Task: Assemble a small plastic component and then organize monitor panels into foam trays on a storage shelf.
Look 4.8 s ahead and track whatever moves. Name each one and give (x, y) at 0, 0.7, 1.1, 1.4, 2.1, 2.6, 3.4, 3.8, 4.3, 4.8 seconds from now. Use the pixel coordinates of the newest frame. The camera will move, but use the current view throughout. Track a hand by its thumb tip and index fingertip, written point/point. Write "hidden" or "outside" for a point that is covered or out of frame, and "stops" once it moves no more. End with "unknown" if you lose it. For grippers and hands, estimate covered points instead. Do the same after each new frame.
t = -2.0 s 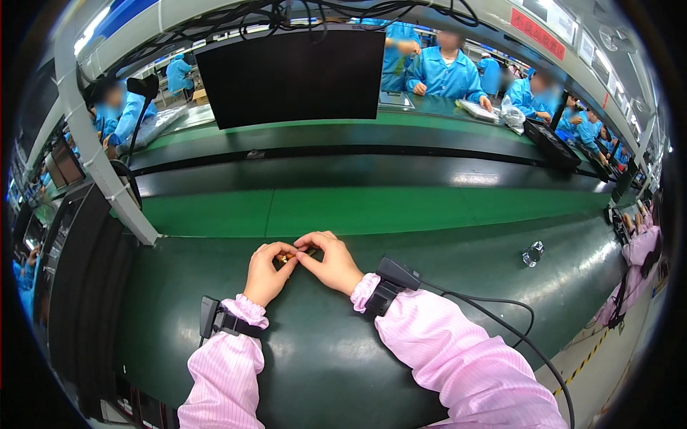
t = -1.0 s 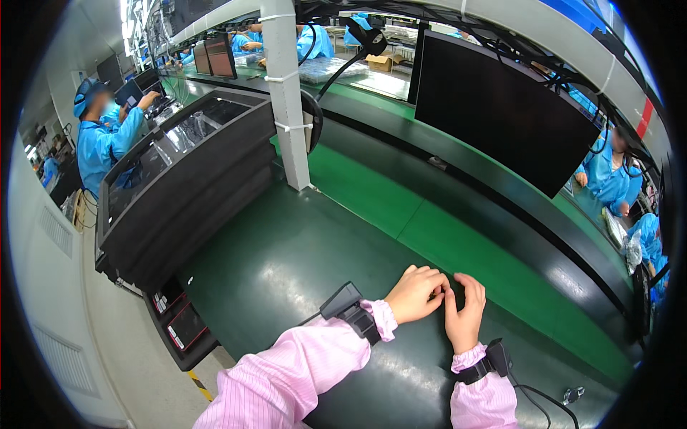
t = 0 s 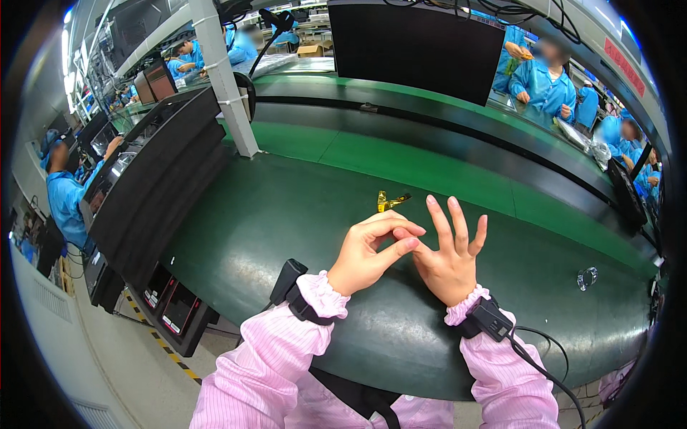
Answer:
left hand: (413, 243)/(418, 230) (440, 299)/(428, 276) (439, 300)/(430, 282) (426, 300)/(430, 280) (420, 266)/(416, 242) (421, 270)/(411, 212) (344, 264)/(348, 223) (356, 271)/(353, 227) (362, 261)/(356, 221) (399, 205)/(397, 188)
right hand: (421, 241)/(406, 234) (387, 284)/(408, 244) (391, 285)/(413, 269) (390, 279)/(400, 272) (388, 269)/(374, 265) (397, 262)/(383, 263) (409, 260)/(387, 260) (409, 262)/(386, 263) (411, 253)/(403, 236) (429, 232)/(442, 207)

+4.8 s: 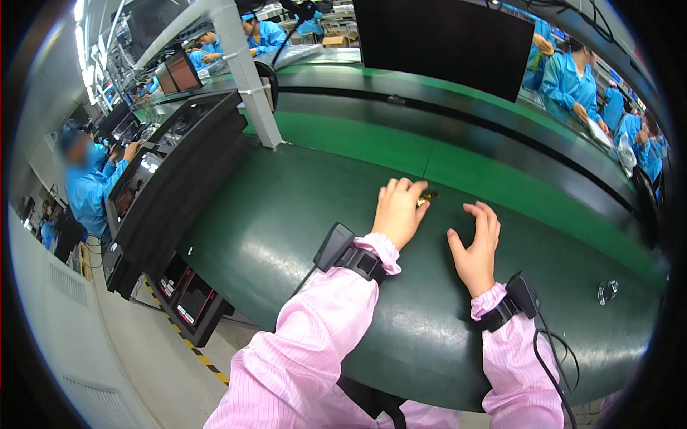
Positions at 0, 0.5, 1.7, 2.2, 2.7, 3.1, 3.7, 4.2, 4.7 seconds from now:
gold tape strip: (424, 198) hidden hidden hidden hidden hidden (426, 223) hidden hidden
left hand: (425, 203)/(424, 186) (432, 228)/(434, 219) (445, 233)/(442, 218) (439, 237)/(437, 227) (432, 233)/(430, 226) (433, 232)/(429, 225) (428, 228)/(425, 226) (422, 225)/(421, 228) (448, 228)/(448, 223)
right hand: (454, 234)/(469, 208) (450, 235)/(457, 207) (442, 247)/(448, 242) (423, 251)/(427, 237) (422, 248)/(426, 242) (419, 243)/(427, 243) (428, 239)/(428, 234) (423, 235)/(426, 231) (451, 233)/(451, 238)

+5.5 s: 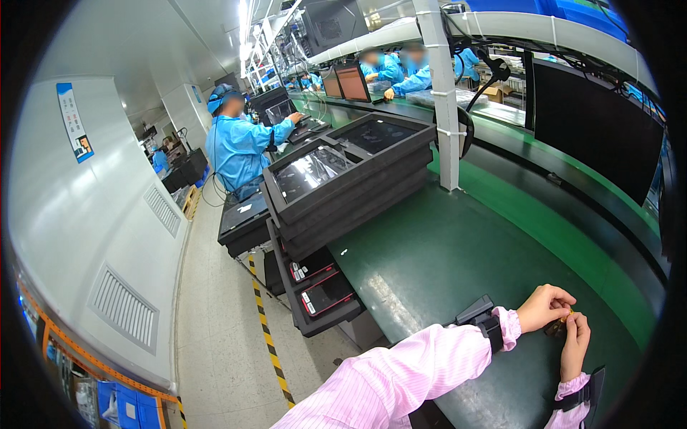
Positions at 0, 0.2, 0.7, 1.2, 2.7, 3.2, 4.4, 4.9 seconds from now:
gold tape strip: (557, 325) (557, 324) (558, 324) (553, 329) (559, 325) hidden (544, 315) (542, 311)
left hand: (566, 310)/(572, 301) (566, 312)/(570, 305) (567, 315)/(569, 310) (566, 316)/(565, 312) (565, 314)/(565, 312) (563, 314)/(562, 312) (548, 304)/(548, 303) (551, 297)/(544, 299)
right hand: (571, 317)/(567, 324) (569, 318)/(565, 323) (565, 321)/(565, 321) (564, 321)/(566, 321) (570, 317)/(566, 321) (570, 314)/(567, 318) (553, 307)/(548, 313) (550, 310)/(550, 313)

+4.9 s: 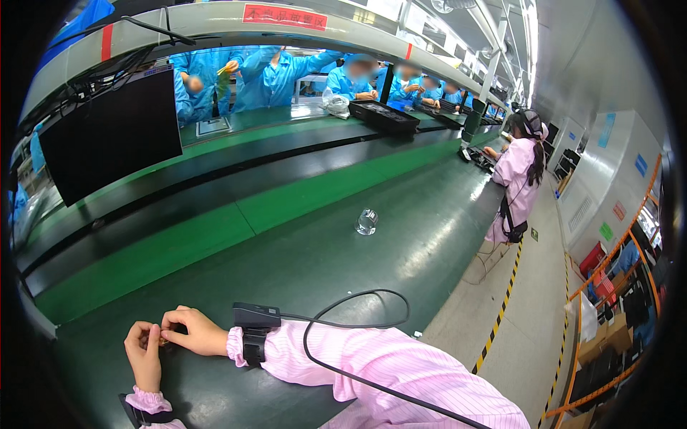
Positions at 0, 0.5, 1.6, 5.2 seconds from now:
gold tape strip: (164, 341) (165, 343) (179, 341) (188, 311)
left hand: (156, 325)/(156, 332) (158, 325)/(157, 332) outside unknown
right hand: (165, 334)/(170, 332) (165, 335)/(171, 334) (177, 337)/(180, 333) (189, 303)/(191, 300)

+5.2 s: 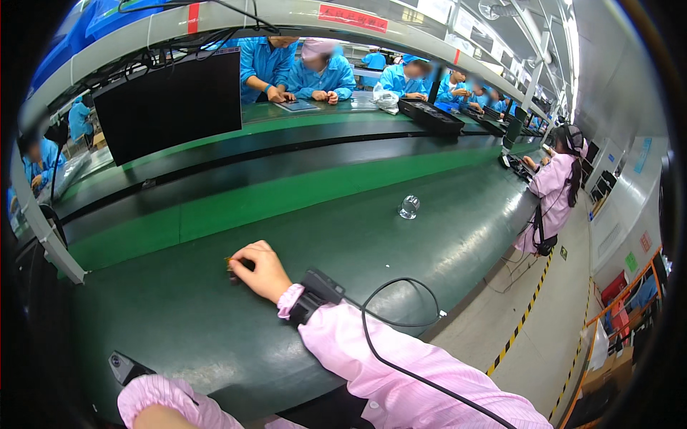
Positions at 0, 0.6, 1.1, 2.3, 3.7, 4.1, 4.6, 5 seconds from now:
gold tape strip: (231, 268) hidden hidden (263, 262) (250, 281) (250, 278) stops
right hand: (233, 260)/(235, 259) (256, 262)/(256, 261) (270, 243)/(271, 250) (271, 253)/(273, 260) (249, 269)/(249, 267) (249, 265)/(251, 266) stops

